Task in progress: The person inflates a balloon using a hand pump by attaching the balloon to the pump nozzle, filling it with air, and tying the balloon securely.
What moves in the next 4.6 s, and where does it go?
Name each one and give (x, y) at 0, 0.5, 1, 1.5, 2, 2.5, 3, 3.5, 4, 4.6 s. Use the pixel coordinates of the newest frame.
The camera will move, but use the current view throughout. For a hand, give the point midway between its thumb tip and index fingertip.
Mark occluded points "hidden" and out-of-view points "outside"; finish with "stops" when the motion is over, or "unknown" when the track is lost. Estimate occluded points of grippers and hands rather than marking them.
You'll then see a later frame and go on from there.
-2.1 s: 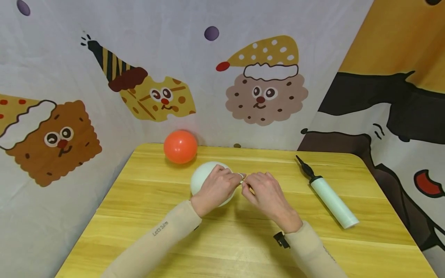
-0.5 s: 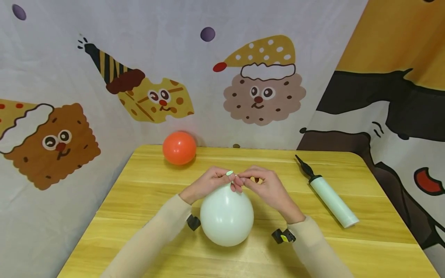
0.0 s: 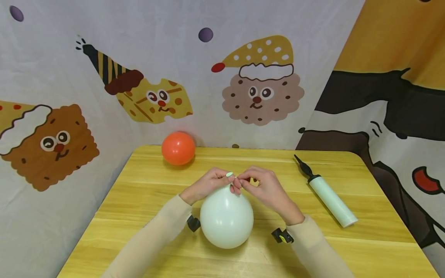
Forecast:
pale mint green balloon: (227, 219) (228, 221) (233, 222) (235, 218) (239, 217) (237, 217) (235, 218) (233, 219) (227, 220) (239, 213)
right hand: (239, 182) (239, 184) (245, 187) (247, 189) (252, 181) (249, 180) stops

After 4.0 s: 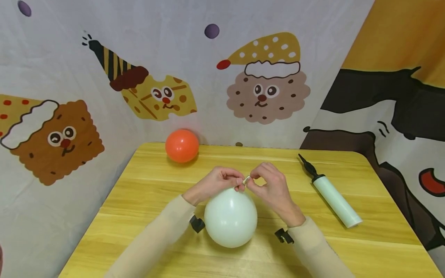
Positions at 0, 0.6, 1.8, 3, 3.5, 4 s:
pale mint green balloon: (231, 219) (243, 211) (239, 212) (235, 206) (235, 196) (238, 200)
left hand: (246, 183) (244, 187) (244, 178) (238, 181) stops

